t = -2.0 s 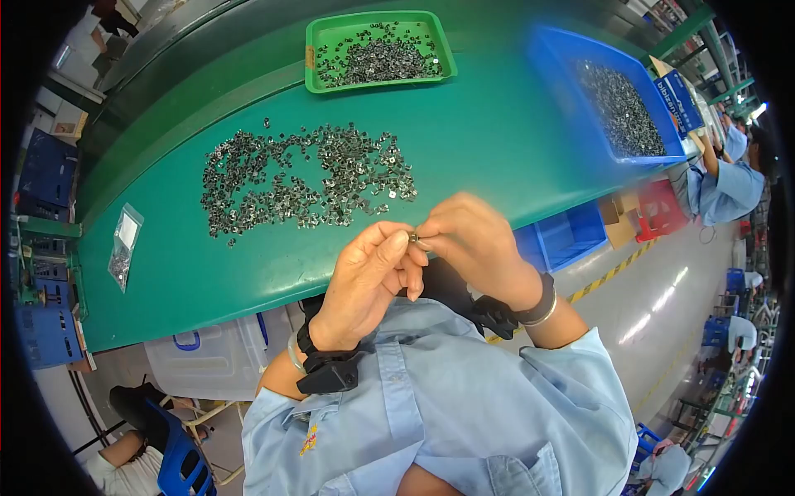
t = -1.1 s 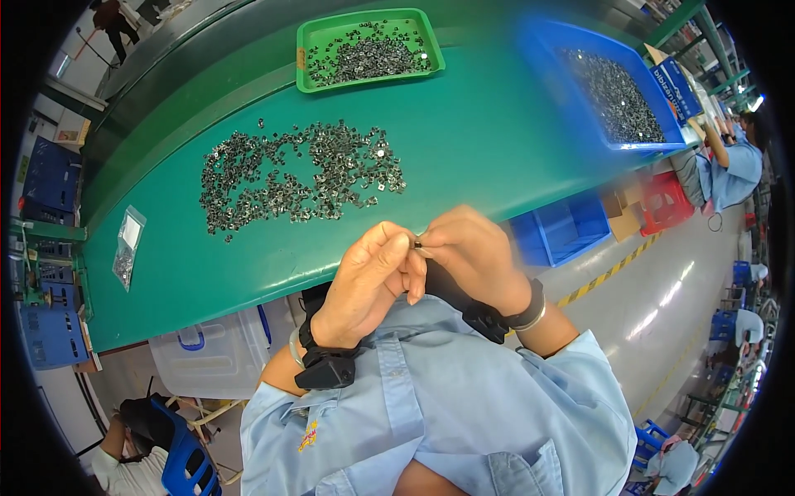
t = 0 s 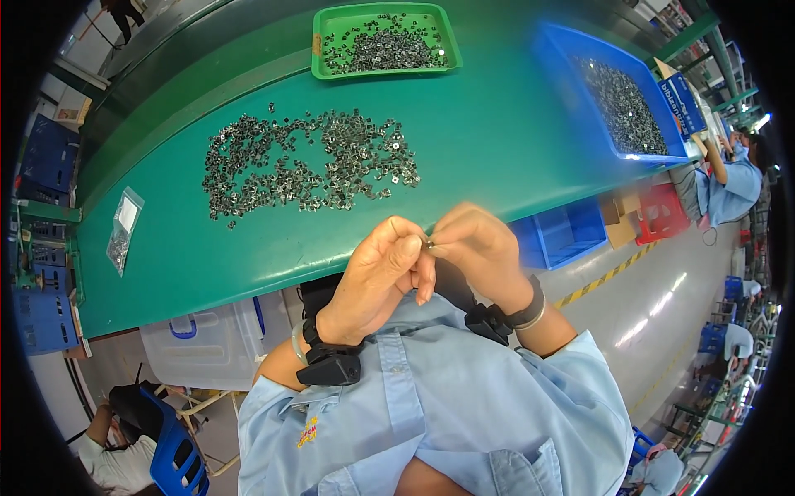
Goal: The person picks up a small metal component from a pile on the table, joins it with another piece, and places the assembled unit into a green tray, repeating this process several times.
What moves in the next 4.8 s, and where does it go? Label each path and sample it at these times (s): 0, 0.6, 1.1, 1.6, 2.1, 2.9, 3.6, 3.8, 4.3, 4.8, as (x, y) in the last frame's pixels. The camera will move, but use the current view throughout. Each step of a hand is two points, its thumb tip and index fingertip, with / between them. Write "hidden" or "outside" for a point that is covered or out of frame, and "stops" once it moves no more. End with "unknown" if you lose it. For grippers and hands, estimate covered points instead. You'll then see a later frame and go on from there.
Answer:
small metal component: hidden hidden (414, 166) (414, 179) (415, 226) (413, 242) (424, 249) (423, 246) hidden hidden
left hand: (412, 237)/(420, 244) (367, 209)/(386, 201) (375, 218)/(395, 208) (390, 210)/(404, 202) (402, 219)/(418, 222) (399, 236)/(404, 248) (405, 235)/(417, 245) (407, 237)/(416, 244) (374, 212)/(388, 209) (375, 219)/(389, 211)
right hand: (430, 250)/(438, 243) (417, 29)/(418, 26) (428, 160)/(425, 147) (427, 188)/(416, 163) (427, 236)/(412, 214) (420, 254)/(422, 240) (430, 252)/(438, 243) (427, 251)/(433, 244) (425, 112)/(427, 115) (440, 176)/(435, 165)

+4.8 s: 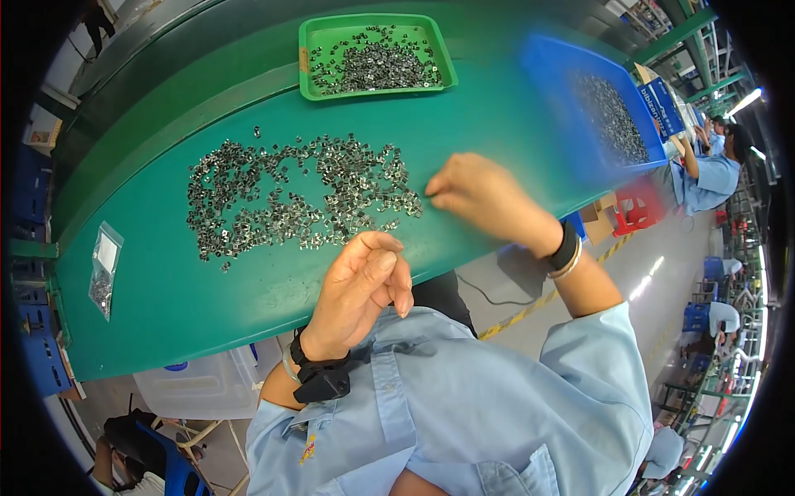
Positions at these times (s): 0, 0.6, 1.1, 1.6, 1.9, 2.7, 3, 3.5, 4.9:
small metal component: hidden (423, 236) (427, 260) (427, 269) (435, 276) (431, 277) (428, 270) hidden hidden
left hand: (385, 254)/(397, 245) (410, 249)/(416, 244) (414, 259)/(426, 265) (416, 267)/(422, 272) (422, 272)/(425, 282) (417, 271)/(424, 275) (414, 266)/(421, 268) (379, 246)/(393, 240) (412, 271)/(425, 267)
right hand: (441, 201)/(436, 190) (439, 238)/(437, 227) (439, 264)/(443, 253) (438, 275)/(441, 265) (442, 287)/(444, 274) (434, 284)/(441, 278) (432, 271)/(438, 263) (412, 120)/(410, 108) (435, 275)/(441, 264)

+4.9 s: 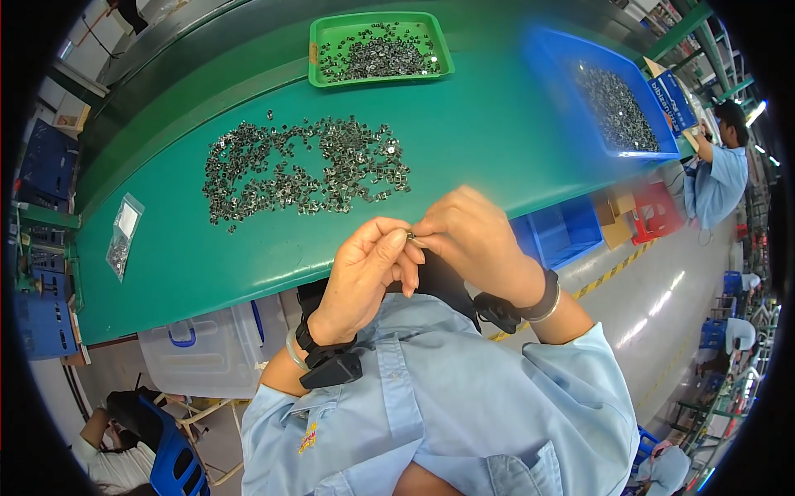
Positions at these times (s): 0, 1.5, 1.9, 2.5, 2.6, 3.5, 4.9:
small metal component: hidden hidden hidden (387, 132) (389, 131) hidden (426, 244)
left hand: (396, 234)/(411, 234) (400, 236)/(408, 244) (370, 207)/(382, 204) (368, 218)/(381, 211) (369, 219)/(382, 211) (396, 219)/(405, 217) (415, 241)/(417, 248)
right hand: (421, 242)/(425, 229) (421, 252)/(424, 243) (417, 121)/(419, 116) (395, 132)/(407, 126) (397, 133)/(408, 126) (409, 234)/(390, 202) (433, 252)/(434, 243)

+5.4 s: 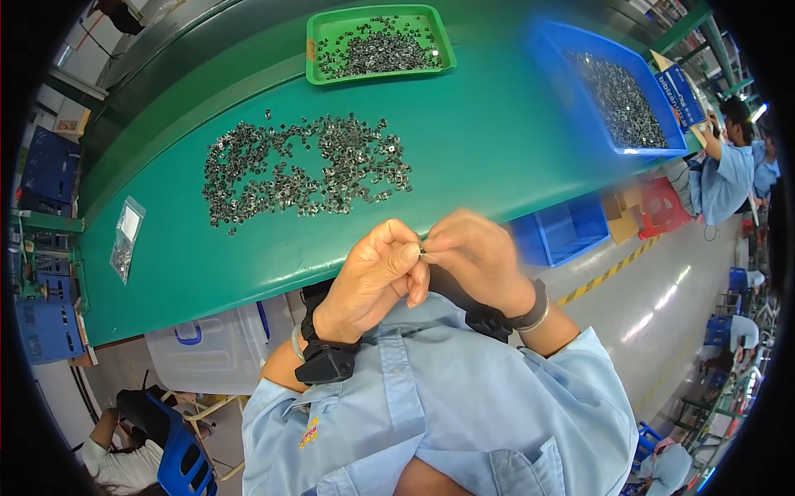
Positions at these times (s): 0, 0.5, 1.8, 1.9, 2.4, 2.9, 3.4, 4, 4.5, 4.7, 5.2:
small metal component: (421, 250) (408, 236) hidden hidden hidden hidden hidden hidden hidden hidden hidden
small metal component: hidden hidden (420, 144) (420, 144) (417, 150) (398, 223) (394, 220) (400, 232) (406, 244) (407, 247) (414, 252)
left hand: (405, 242)/(412, 250) (383, 228)/(394, 238) (369, 227)/(386, 222) (369, 228)/(386, 222) (375, 225)/(394, 219) (380, 213)/(401, 223) (379, 218)/(400, 224) (386, 230)/(402, 230) (391, 243)/(405, 243) (395, 244)/(411, 246) (398, 250)/(409, 253)
right hand: (426, 257)/(431, 246) (409, 243)/(413, 232) (446, 137)/(440, 127) (449, 137)/(443, 127) (428, 165)/(426, 153) (406, 230)/(403, 213) (405, 227)/(406, 211) (408, 240)/(409, 226) (416, 250)/(416, 238) (419, 252)/(419, 241) (425, 259)/(426, 246)

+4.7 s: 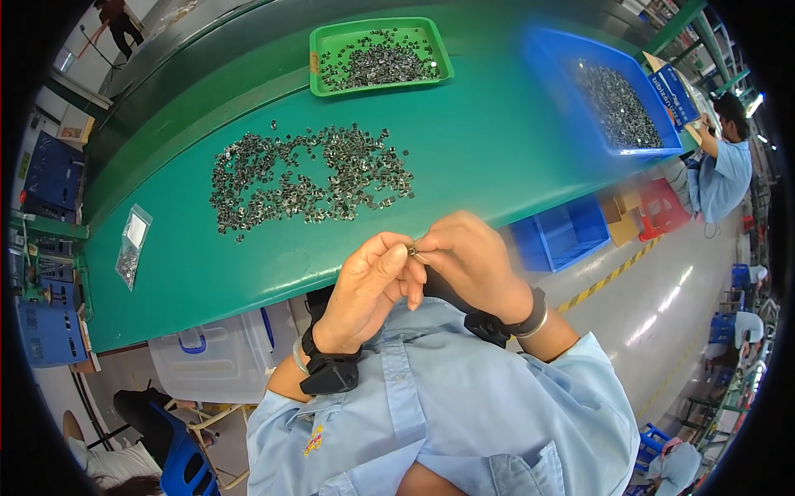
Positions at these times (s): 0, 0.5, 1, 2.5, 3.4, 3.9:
small metal component: hidden hidden hidden (407, 154) (408, 235) (409, 246)
left hand: (400, 247)/(415, 249) (402, 253)/(413, 257) (414, 254)/(420, 259) (371, 229)/(386, 220) (393, 237)/(407, 239) (396, 243)/(406, 249)
right hand: (423, 256)/(423, 244) (428, 262)/(430, 249) (431, 264)/(434, 253) (417, 156)/(416, 143) (418, 242)/(416, 229) (419, 253)/(420, 243)

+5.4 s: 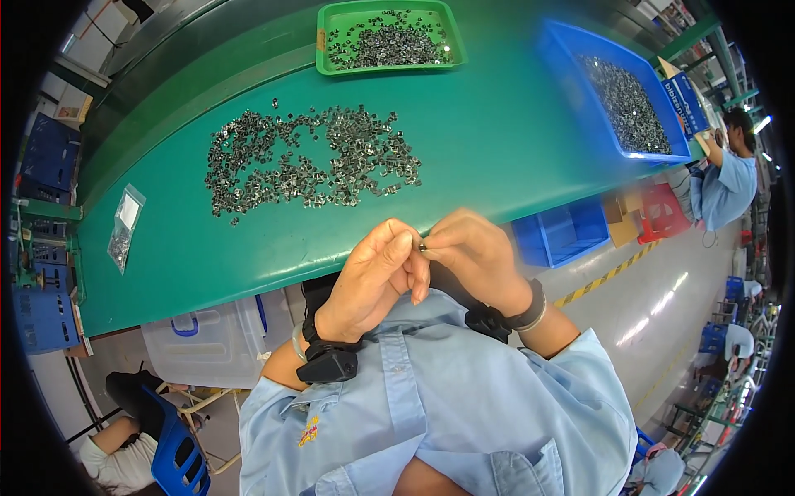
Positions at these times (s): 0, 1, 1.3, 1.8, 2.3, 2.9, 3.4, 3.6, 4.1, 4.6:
small metal component: hidden hidden (408, 123) (434, 132) (426, 171) (409, 219) (410, 222) (409, 227) (409, 232) (421, 237)
left hand: (408, 236)/(416, 243) (377, 205)/(395, 194) (384, 211)/(403, 203) (380, 211)/(397, 201) (392, 207)/(405, 202) (393, 215)/(408, 214) (399, 222)/(407, 220) (395, 224)/(405, 223) (395, 230)/(404, 231) (410, 235)/(415, 242)
right hand: (426, 253)/(432, 244) (402, 75)/(398, 62) (422, 124)/(418, 115) (445, 134)/(443, 123) (433, 175)/(416, 125) (422, 225)/(401, 187) (418, 230)/(417, 214) (418, 231)/(419, 217) (419, 241)/(419, 228) (429, 245)/(430, 236)

